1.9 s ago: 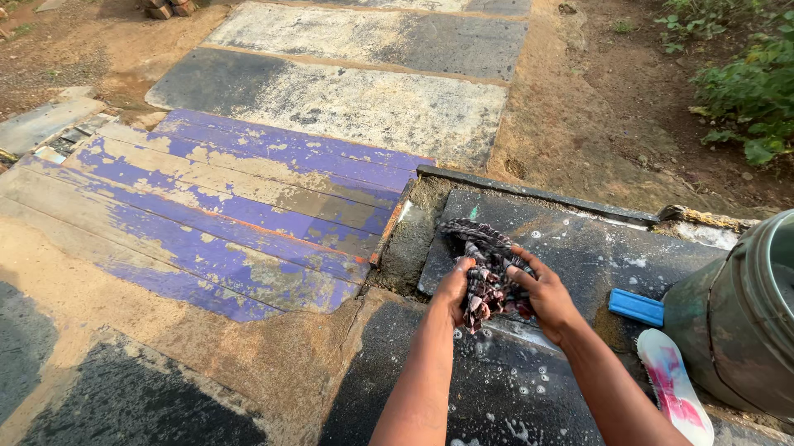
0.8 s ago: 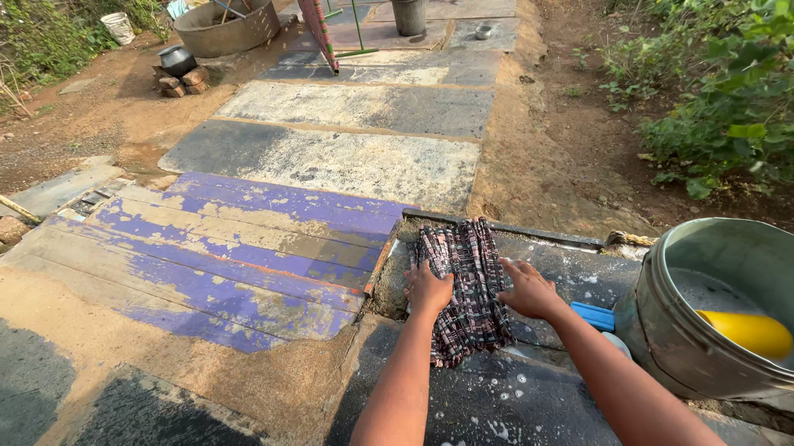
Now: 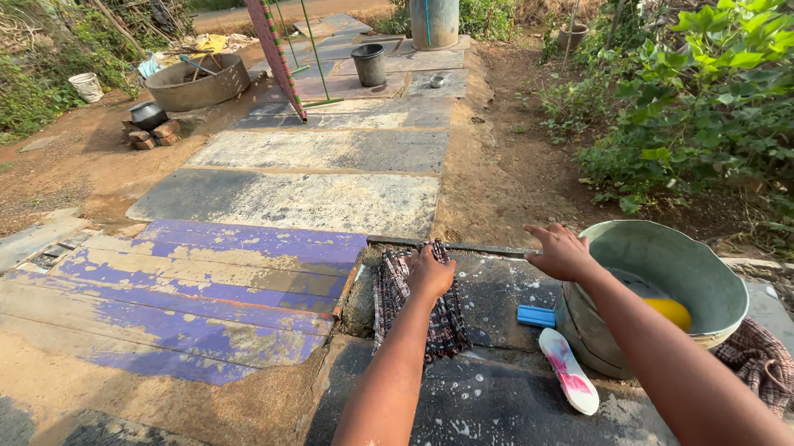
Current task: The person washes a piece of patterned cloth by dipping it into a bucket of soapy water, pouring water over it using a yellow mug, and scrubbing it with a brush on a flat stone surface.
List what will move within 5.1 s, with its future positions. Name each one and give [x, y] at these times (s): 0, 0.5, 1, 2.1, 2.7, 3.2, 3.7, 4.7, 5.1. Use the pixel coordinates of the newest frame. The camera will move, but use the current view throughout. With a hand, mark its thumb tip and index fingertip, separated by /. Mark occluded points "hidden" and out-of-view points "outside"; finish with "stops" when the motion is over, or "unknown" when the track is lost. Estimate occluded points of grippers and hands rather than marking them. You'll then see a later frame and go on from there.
yellow plastic mug: [667, 315] [667, 315] [667, 315] [663, 340] [644, 349] [643, 346] [627, 296] [475, 252] [410, 278]
green bucket: [648, 295] [666, 298] [676, 303] [655, 320] [649, 321] [650, 319] [671, 300] [627, 304] [627, 304]
left hand: [453, 264]/[427, 247] [550, 277]/[524, 260] [602, 264]/[567, 251] [570, 290]/[566, 257] [563, 292]/[559, 262] [562, 288]/[557, 260] [589, 281]/[581, 244] [497, 289]/[450, 246] [416, 312]/[378, 267]
right hand: [528, 259]/[527, 227] [616, 286]/[613, 276] [617, 308]/[605, 312] [630, 347]/[600, 312] [613, 335]/[594, 320] [612, 335]/[601, 333] [631, 289]/[647, 279] [480, 260]/[508, 255] [437, 243]/[436, 236]

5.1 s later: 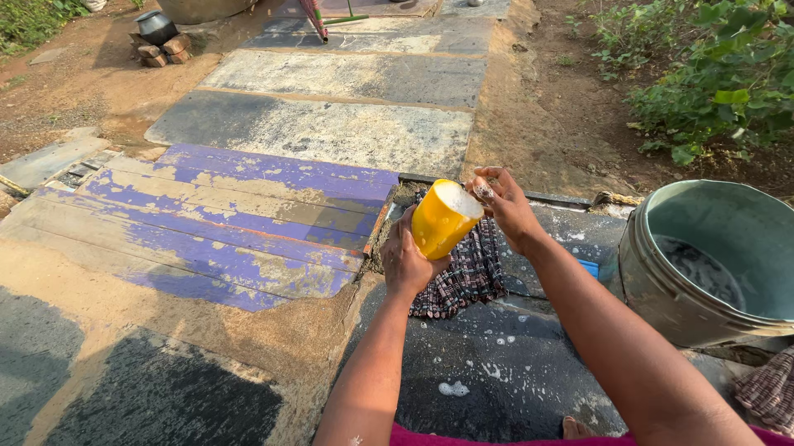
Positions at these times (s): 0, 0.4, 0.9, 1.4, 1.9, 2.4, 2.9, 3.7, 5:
dark patterned cloth: [462, 273] [462, 273] [462, 273] [462, 273] [462, 273] [462, 273] [462, 273] [452, 237] [455, 225]
yellow plastic mug: [444, 219] [431, 211] [433, 226] [426, 196] [485, 193] [502, 186] [481, 211] [372, 266] [369, 277]
left hand: [450, 255]/[413, 205] [426, 242]/[402, 198] [420, 254]/[411, 211] [446, 218]/[403, 195] [433, 212]/[431, 211] [473, 211]/[465, 196] [463, 226]/[483, 187] [394, 273]/[354, 273] [460, 240]/[433, 245]
right hand: [480, 183]/[478, 176] [464, 192]/[461, 186] [477, 213]/[478, 211] [424, 216]/[444, 167] [479, 219]/[459, 174] [487, 201]/[522, 159] [522, 205]/[510, 207] [465, 253]/[463, 252] [460, 237]/[461, 243]

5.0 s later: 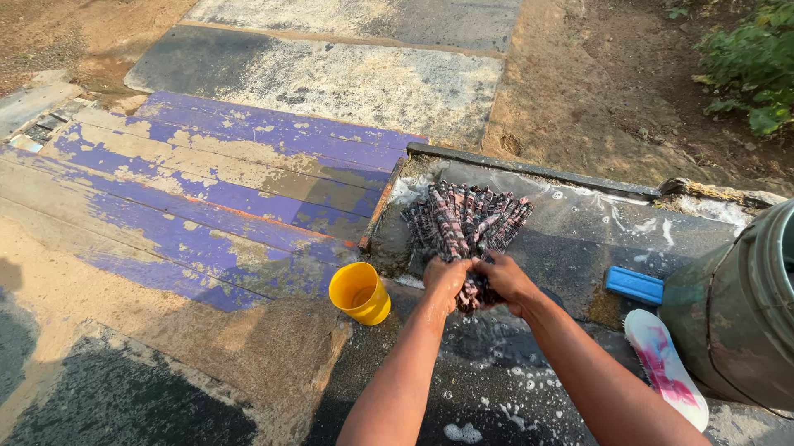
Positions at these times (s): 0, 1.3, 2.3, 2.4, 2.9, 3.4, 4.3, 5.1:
dark patterned cloth: [466, 235] [462, 223] [471, 232] [494, 218] [562, 42] [470, 231] [455, 244] [456, 237]
left hand: [473, 261]/[438, 260] [486, 231]/[483, 249] [463, 363]/[420, 304] [461, 361]/[420, 302] [462, 362]/[420, 302] [463, 361]/[421, 301] [461, 361]/[421, 304] [457, 357]/[420, 301]
right hand: [474, 261]/[474, 264] [493, 260]/[491, 246] [505, 296]/[518, 243] [517, 272]/[543, 228] [512, 159]/[579, 80] [509, 289]/[532, 242] [505, 324]/[507, 271] [488, 315]/[485, 251]

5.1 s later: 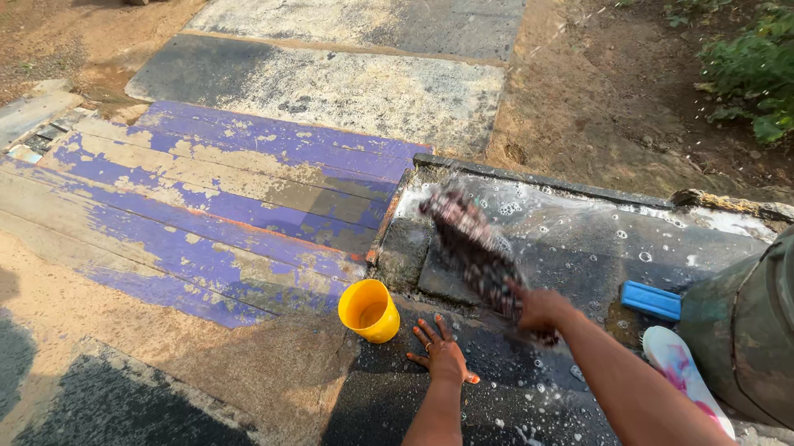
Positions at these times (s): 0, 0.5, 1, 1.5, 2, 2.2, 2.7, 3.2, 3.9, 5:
dark patterned cloth: [478, 254] [550, 223] [487, 185] [554, 230] [494, 193] [461, 262] [689, 105] [456, 261] [542, 106] [476, 259]
left hand: [472, 376]/[434, 316] [476, 378]/[434, 313] [473, 375]/[434, 315] [478, 381]/[436, 315] [476, 381]/[435, 315] [479, 386]/[436, 319] [477, 384]/[435, 316] [477, 386]/[436, 322] [479, 382]/[436, 318] [484, 312]/[445, 293]
right hand: [507, 334]/[503, 268] [577, 262]/[613, 203] [519, 288]/[515, 231] [573, 274]/[611, 218] [526, 301]/[530, 241] [512, 351]/[516, 294] [617, 156]/[741, 82] [505, 346]/[506, 288] [519, 248]/[537, 179] [530, 209]/[552, 153]

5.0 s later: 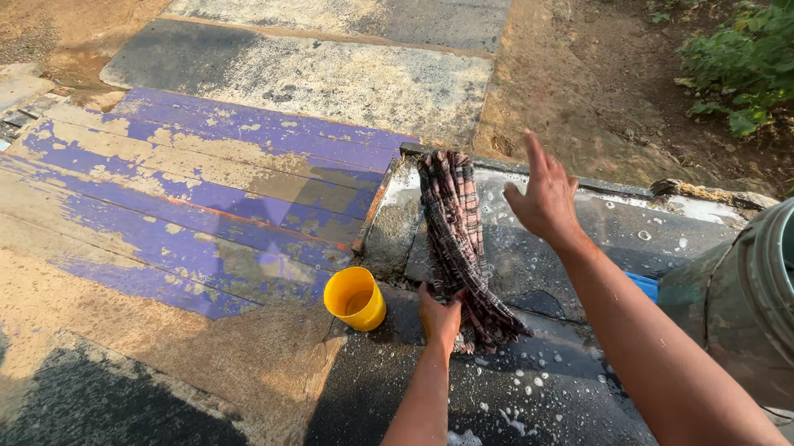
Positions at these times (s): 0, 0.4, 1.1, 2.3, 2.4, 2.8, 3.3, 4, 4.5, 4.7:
dark patterned cloth: [457, 245] [446, 251] [525, 198] [671, 67] [581, 48] [450, 255] [647, 71] [509, 229] [479, 184] [455, 261]
left hand: [465, 298]/[427, 280] [449, 306]/[440, 307] [557, 248]/[541, 239] [457, 357]/[426, 304] [457, 362]/[427, 308] [451, 352]/[427, 305] [457, 361]/[425, 305] [457, 365]/[426, 310] stops
right hand: [507, 192]/[527, 135] [461, 301]/[491, 277] [568, 238]/[541, 226] [597, 138]/[741, 44] [529, 175]/[584, 99] [497, 337]/[489, 285] [610, 122]/[724, 47] [528, 274]/[563, 224] [498, 281]/[496, 224] [489, 343]/[493, 288]

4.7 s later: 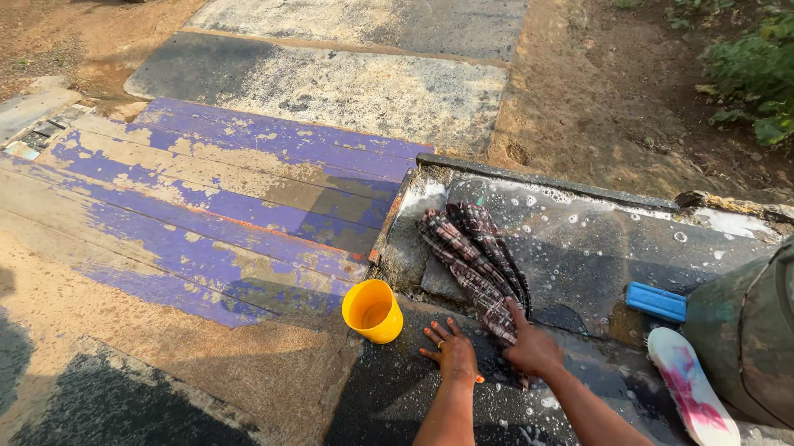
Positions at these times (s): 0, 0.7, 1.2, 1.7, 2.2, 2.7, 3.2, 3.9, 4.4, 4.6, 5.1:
dark patterned cloth: [475, 266] [556, 96] [527, 237] [493, 217] [573, 219] [474, 267] [480, 262] [469, 257] [468, 280] stops
yellow plastic mug: [372, 311] [372, 311] [372, 311] [372, 311] [372, 311] [372, 311] [372, 311] [372, 311] [373, 328] [451, 339] [510, 250]
left hand: [479, 377]/[445, 316] [477, 373]/[442, 315] [478, 370]/[444, 312] [477, 371]/[444, 316] [478, 371]/[443, 313] [478, 370]/[443, 314] [477, 365]/[444, 311] [473, 361]/[443, 311] [387, 339]/[380, 326] [428, 316]/[417, 311] [490, 243]/[524, 246]
right hand: [512, 351]/[515, 294] [519, 244]/[543, 177] [555, 284]/[603, 219] [526, 308]/[513, 251] [589, 250]/[640, 194] [522, 351]/[495, 290] [520, 350]/[503, 292] [498, 328]/[491, 294] [523, 333]/[515, 306] [535, 336]/[529, 307] [525, 277]/[518, 262]

